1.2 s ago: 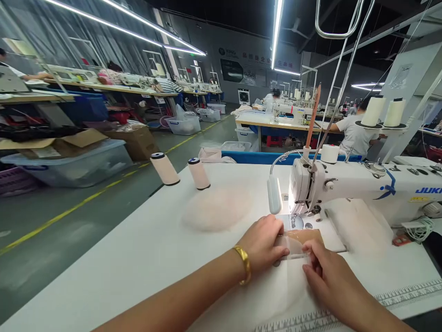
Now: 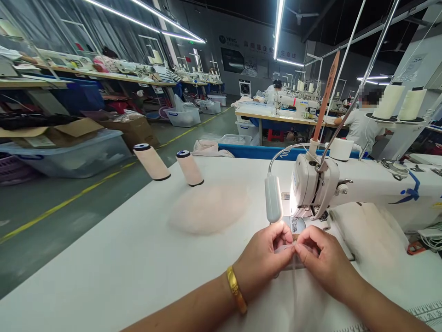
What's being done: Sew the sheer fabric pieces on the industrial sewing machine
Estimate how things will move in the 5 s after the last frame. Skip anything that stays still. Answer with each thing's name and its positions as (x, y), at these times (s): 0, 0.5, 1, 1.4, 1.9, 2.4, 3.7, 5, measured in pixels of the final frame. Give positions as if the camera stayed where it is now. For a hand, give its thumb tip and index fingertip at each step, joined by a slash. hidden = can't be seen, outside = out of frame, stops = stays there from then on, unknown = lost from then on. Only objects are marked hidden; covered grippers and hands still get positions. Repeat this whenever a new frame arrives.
left hand: (296, 248)/(288, 247) (295, 255)/(285, 254) (301, 248)/(295, 255) (300, 245)/(298, 255) (296, 253)/(288, 250) (298, 254)/(287, 255) (301, 253)/(288, 254) (295, 243)/(292, 243)
right hand: (298, 247)/(300, 253) (298, 250)/(302, 257) (298, 248)/(302, 256) (298, 245)/(299, 251) (300, 246)/(303, 256) (300, 247)/(303, 258) (300, 248)/(303, 260) (299, 245)/(298, 243)

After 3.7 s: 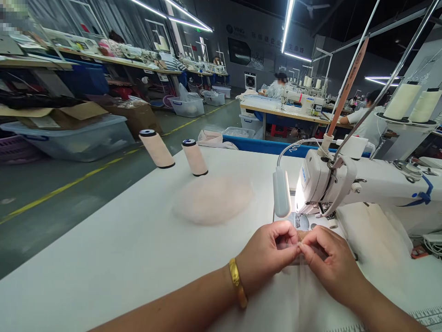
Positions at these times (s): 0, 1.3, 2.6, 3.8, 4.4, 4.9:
left hand: (305, 250)/(292, 250) (300, 239)/(296, 239) (303, 244)/(298, 248) (303, 251)/(294, 245) (306, 249)/(294, 246) (304, 244)/(294, 247)
right hand: (304, 245)/(307, 257) (303, 242)/(302, 240) (302, 241)/(304, 252) (303, 243)/(306, 253) (303, 242)/(306, 253) (305, 238)/(303, 248)

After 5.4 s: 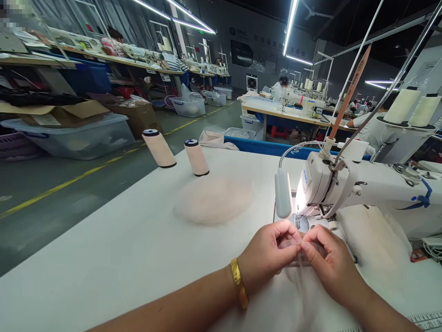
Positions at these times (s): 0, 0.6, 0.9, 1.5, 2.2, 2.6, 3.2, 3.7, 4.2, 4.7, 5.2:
left hand: (306, 248)/(297, 246) (306, 250)/(298, 243) (306, 248)/(294, 248) (306, 248)/(293, 242) (301, 238)/(294, 237) (304, 246)/(290, 253) (306, 244)/(297, 248) (304, 250)/(296, 246) (306, 249)/(296, 245) (307, 249)/(292, 251) (306, 244)/(295, 243)
right hand: (304, 241)/(305, 253) (303, 243)/(305, 255) (304, 243)/(306, 256) (305, 243)/(306, 255) (303, 240)/(303, 243) (307, 236)/(306, 246) (303, 239)/(304, 251) (302, 241)/(303, 250) (302, 243)/(304, 252) stops

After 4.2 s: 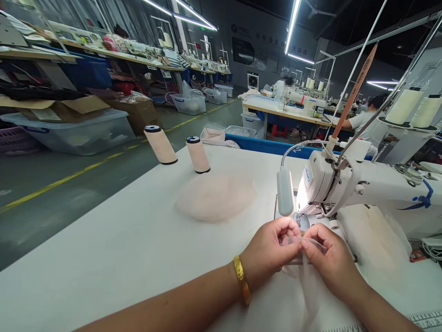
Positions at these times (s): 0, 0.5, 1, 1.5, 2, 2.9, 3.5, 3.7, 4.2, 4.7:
left hand: (307, 248)/(297, 243) (308, 247)/(293, 249) (307, 242)/(296, 242) (308, 239)/(301, 246) (306, 240)/(300, 241) (308, 245)/(299, 241) (306, 246)/(299, 242) (308, 243)/(306, 236) (301, 238)/(300, 240) (303, 237)/(298, 243)
right hand: (303, 241)/(305, 250) (302, 241)/(307, 250) (304, 238)/(308, 249) (303, 237)/(300, 237) (305, 236)/(304, 245) (306, 239)/(306, 248) (306, 238)/(305, 248) (307, 237)/(306, 247) (304, 239)/(305, 248) (303, 239)/(304, 243)

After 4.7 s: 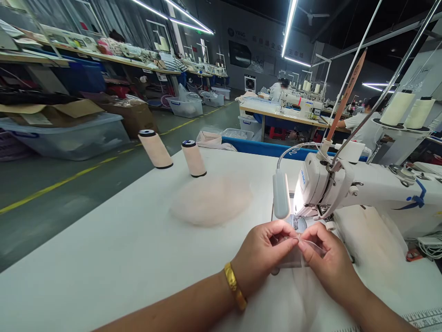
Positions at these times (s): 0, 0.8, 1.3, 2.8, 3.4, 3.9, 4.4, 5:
sheer pale pink fabric piece: (299, 280) (299, 280) (296, 275) (299, 275) (295, 275) (298, 273) (298, 269) (300, 267)
left hand: (299, 240)/(295, 246) (301, 242)/(295, 252) (295, 245)/(300, 252) (305, 242)/(296, 246) (288, 242)/(285, 250) (289, 243)/(289, 258) (292, 248)/(292, 259) (291, 242)/(292, 253)

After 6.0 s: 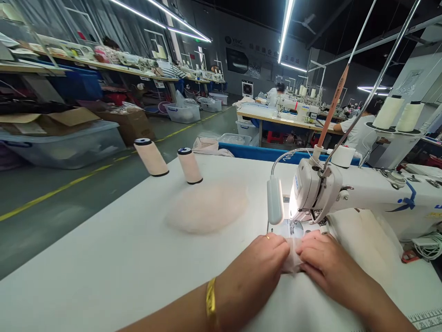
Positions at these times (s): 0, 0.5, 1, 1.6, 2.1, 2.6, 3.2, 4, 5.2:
sheer pale pink fabric piece: (294, 258) (294, 235) (293, 262) (294, 247) (295, 249) (294, 249) (294, 245) (294, 235) (297, 254)
left hand: (273, 260)/(277, 275) (282, 244)/(279, 253) (279, 262)/(278, 276) (278, 256)/(280, 264) (284, 253)/(283, 271) (283, 253)/(281, 274) (275, 255)/(278, 270) (280, 239)/(279, 253) (288, 256)/(284, 267)
right hand: (302, 264)/(303, 274) (308, 235)/(305, 250) (303, 269)/(304, 275) (303, 262)/(297, 259) (306, 256)/(302, 266) (306, 256)/(304, 269) (306, 254)/(301, 264) (305, 242)/(297, 248) (308, 256)/(307, 269)

